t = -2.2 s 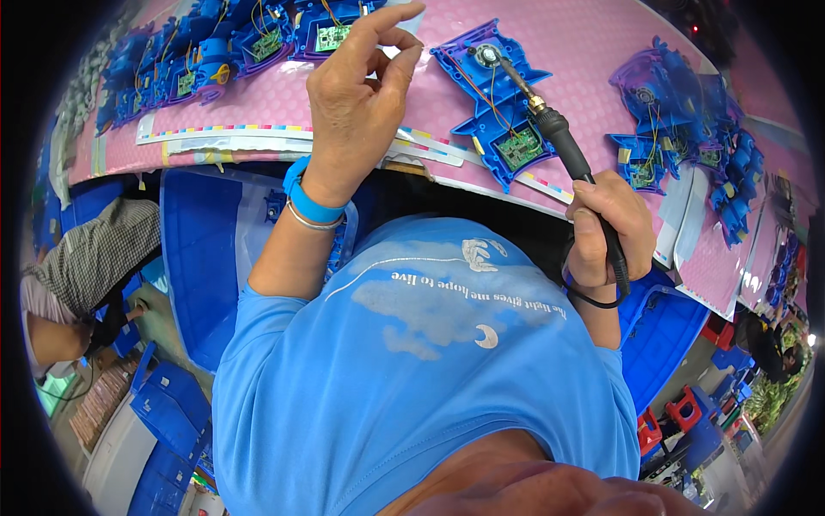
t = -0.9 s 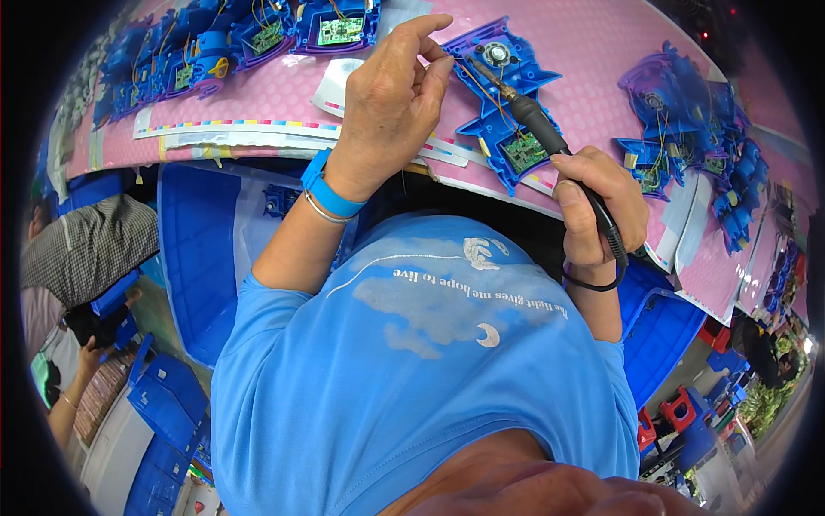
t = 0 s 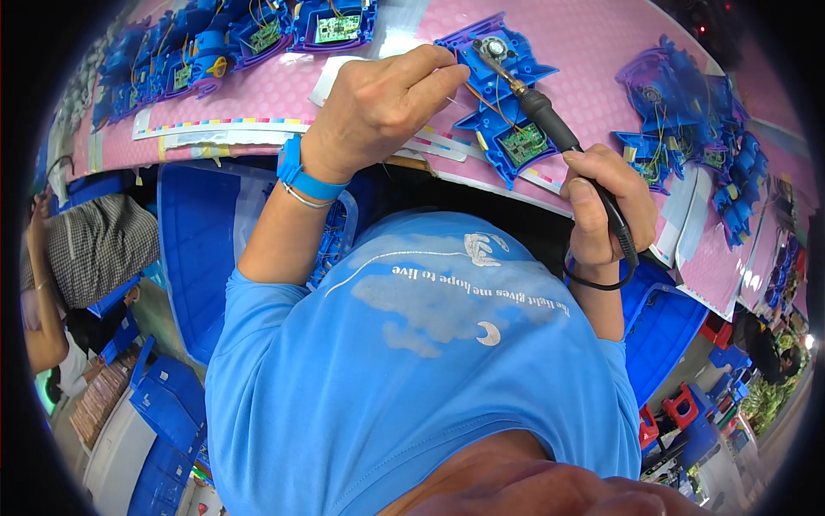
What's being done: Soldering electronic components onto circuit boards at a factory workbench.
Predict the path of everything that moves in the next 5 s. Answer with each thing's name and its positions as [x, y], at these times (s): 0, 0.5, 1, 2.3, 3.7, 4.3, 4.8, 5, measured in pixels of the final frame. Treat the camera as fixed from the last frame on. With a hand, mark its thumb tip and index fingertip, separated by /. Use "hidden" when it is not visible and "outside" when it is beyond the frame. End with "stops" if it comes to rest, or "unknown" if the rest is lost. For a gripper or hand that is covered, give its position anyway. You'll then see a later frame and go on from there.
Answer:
black soldering iron: [547, 117] [537, 115] [543, 117] [556, 122] [606, 139] [627, 155] [630, 154] [684, 178]
blue plastic housing with circuit board: [504, 98] [504, 98] [504, 98] [504, 98] [510, 97] [399, 19] [320, 10] [319, 11]
left hand: [445, 86]/[460, 73] [443, 86]/[459, 70] [446, 87]/[459, 71] [470, 95]/[481, 78] [463, 135]/[500, 111] [348, 17]/[375, 3] [277, 12]/outside [540, 150]/[590, 152]
right hand: [568, 184]/[573, 156] [564, 177]/[563, 147] [566, 185]/[571, 157] [578, 188]/[581, 160] [625, 205]/[630, 176] [642, 220]/[645, 190] [628, 214]/[636, 197] [673, 227]/[685, 206]

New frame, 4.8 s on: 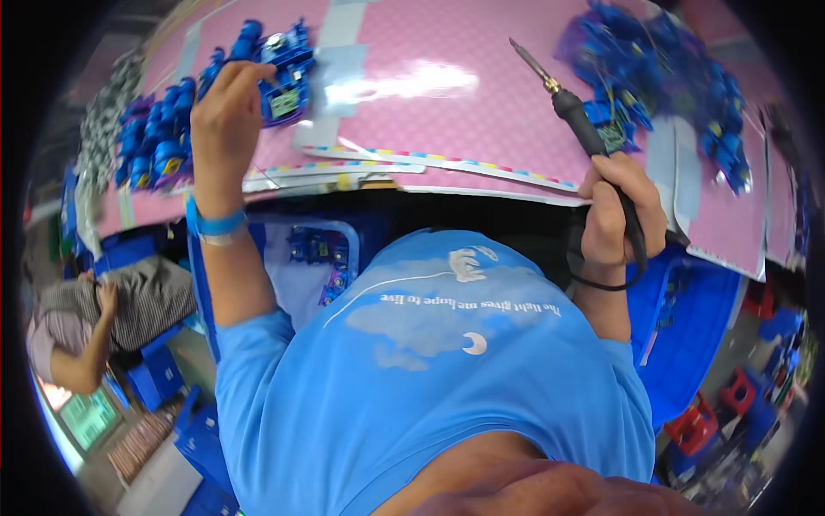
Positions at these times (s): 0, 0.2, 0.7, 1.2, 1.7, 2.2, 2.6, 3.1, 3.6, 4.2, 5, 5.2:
black soldering iron: [576, 120] [644, 126] [660, 113] [551, 93] [542, 95] [539, 97] [527, 113] [513, 136] [505, 134] [521, 133] [487, 127] [487, 126]
blue plastic housing with circuit board: [606, 93] [606, 93] [590, 98] [477, 106] [472, 117] stops
thin solder wire: hidden hidden [464, 101] [370, 115] [415, 104] [414, 126] [417, 81] [421, 80] [423, 82] [417, 82] stops
left hand: [252, 83]/[270, 69] [492, 145]/[536, 132] [542, 34]/[550, 31] [416, 46]/[423, 37] [417, 111]/[412, 89] [428, 105]/[419, 79] [401, 94]/[410, 70] [409, 89]/[396, 58] [413, 90]/[405, 55] [408, 91]/[393, 56] stops
right hand: [594, 181]/[595, 160] [651, 181]/[655, 154] [588, 162]/[633, 140] [504, 182]/[530, 133] [483, 198]/[517, 139] [474, 203]/[516, 140] [543, 187]/[537, 161] [542, 207]/[538, 179] [536, 197]/[528, 166] [547, 208]/[542, 180] [524, 185]/[514, 157] [524, 188]/[515, 159]

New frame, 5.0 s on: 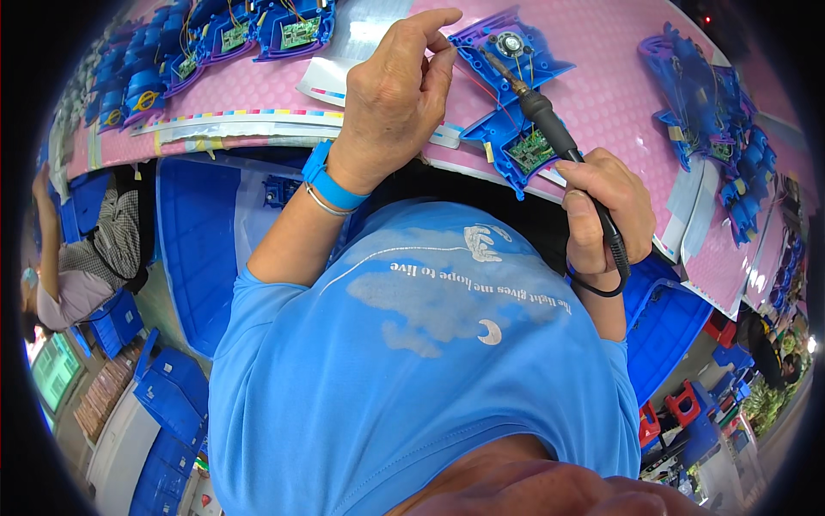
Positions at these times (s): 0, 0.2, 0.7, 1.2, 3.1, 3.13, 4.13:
black soldering iron: [547, 120] [546, 119] [546, 118] [551, 114] [578, 121] [580, 122] [627, 147]
thin solder wire: [465, 48] [468, 48] [462, 75] [456, 99] [456, 95] [457, 96] [494, 108]
left hand: [450, 51]/[458, 5] [454, 52]/[464, 3] [432, 65]/[431, 31] [446, 85]/[468, 70] [456, 78]/[471, 68] [455, 79]/[472, 68] [482, 77]/[501, 64]
right hand: [569, 194]/[567, 162] [566, 195]/[568, 165] [567, 193]/[572, 163] [571, 191]/[574, 160] [595, 207]/[598, 177] [598, 207]/[601, 177] [648, 232]/[648, 189]

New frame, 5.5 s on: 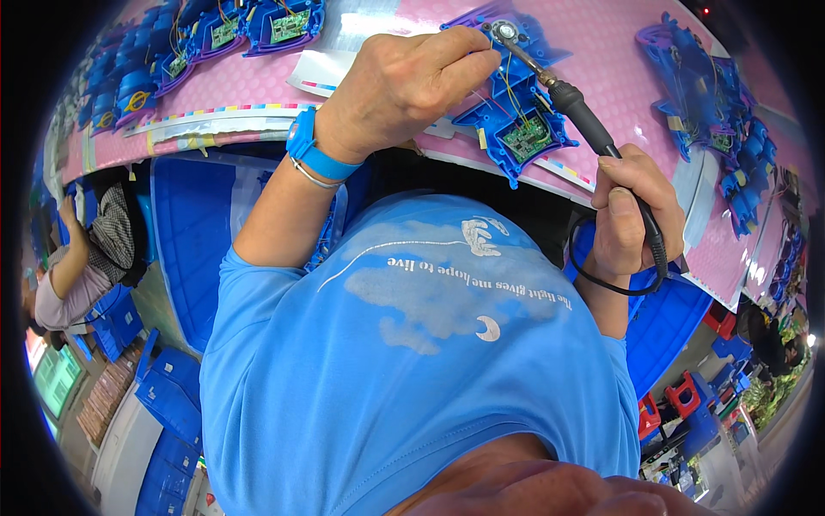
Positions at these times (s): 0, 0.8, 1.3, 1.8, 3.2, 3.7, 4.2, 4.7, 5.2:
black soldering iron: [576, 111] [593, 113] [589, 115] [598, 114] [714, 189] [735, 230] [673, 145] [631, 118] [602, 147]
blue plastic housing with circuit board: [675, 90] [675, 90] [675, 90] [675, 90] [675, 90] [670, 79] [560, 96] [556, 97] [551, 96]
thin solder wire: [481, 97] [481, 90] [480, 88] hidden hidden [540, 140] [511, 118] [469, 90] [511, 37]
left hand: [477, 79]/[489, 61] [474, 69]/[492, 56] [479, 67]/[498, 52] [456, 107]/[474, 89] outside [643, 104]/[675, 103] [513, 126]/[547, 112] [504, 48]/[524, 32] [492, 43]/[502, 12]
right hand: [607, 193]/[607, 160] [621, 202]/[622, 169] [616, 201]/[616, 167] [624, 199]/[624, 166] [697, 238]/[707, 213] [715, 271]/[727, 256] [650, 198]/[666, 178] [598, 167]/[616, 153] [602, 216]/[612, 191]

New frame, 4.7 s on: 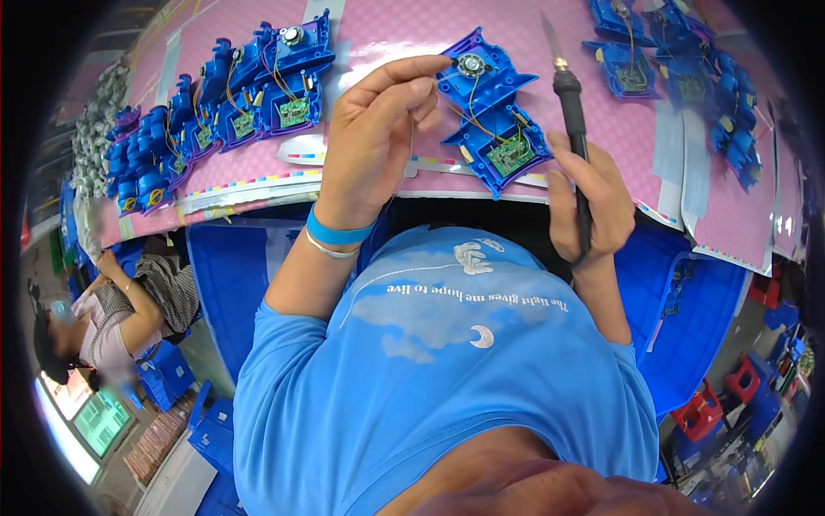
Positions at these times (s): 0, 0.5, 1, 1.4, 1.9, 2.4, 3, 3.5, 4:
black soldering iron: [571, 103] [544, 144] [538, 142] [531, 135] [531, 132] [543, 135] [514, 125] stops
thin solder wire: [411, 132] [441, 70] [449, 71] [451, 71] [452, 74] [437, 71] [437, 76] [406, 71] hidden
left hand: [427, 85]/[445, 63] [428, 81]/[424, 51] [439, 80]/[432, 48] [442, 83]/[435, 51] [444, 83]/[438, 51] [423, 81]/[420, 44] [426, 83]/[422, 43] [410, 73]/[386, 48] [420, 125]/[440, 107]
right hand: [557, 164]/[563, 145] [564, 210]/[563, 183] [557, 208]/[555, 181] [556, 198]/[554, 170] [550, 193]/[553, 173] [567, 204]/[566, 172] [538, 178]/[535, 159] [540, 180]/[533, 151] [540, 179]/[539, 158]

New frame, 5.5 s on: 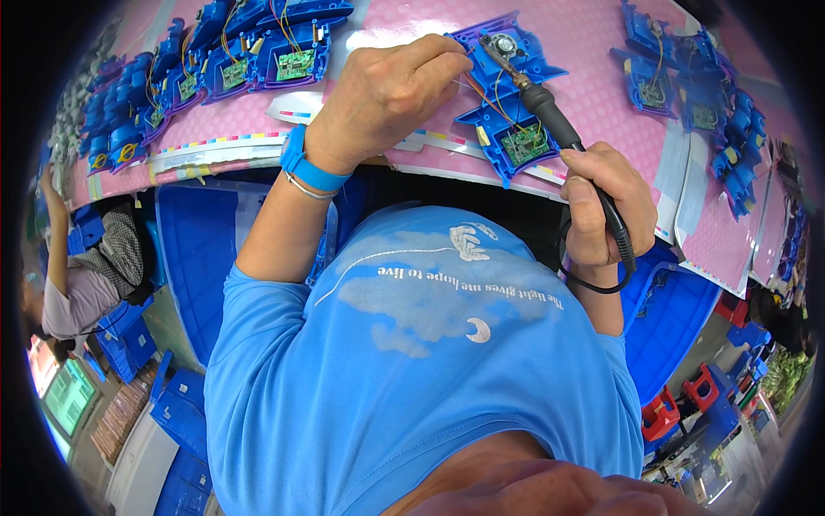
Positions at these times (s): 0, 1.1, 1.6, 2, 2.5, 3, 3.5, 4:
black soldering iron: [549, 114] [565, 123] [572, 123] [580, 123] [587, 124] [656, 151] [670, 157] [711, 198]
blue plastic housing with circuit board: [511, 97] [511, 97] [511, 97] [511, 97] [511, 97] [545, 50] outside outside
left hand: [454, 79]/[463, 65] [479, 90]/[485, 74] [476, 87]/[488, 71] [464, 91]/[487, 69] [468, 93]/[488, 68] [485, 36]/[502, 30] outside [605, 42]/[630, 48]
right hand: [567, 178]/[571, 155] [586, 192]/[590, 167] [588, 193]/[594, 171] [594, 197]/[600, 172] [600, 197]/[607, 173] [659, 221]/[670, 190] [668, 212]/[679, 189] [695, 246]/[706, 230]

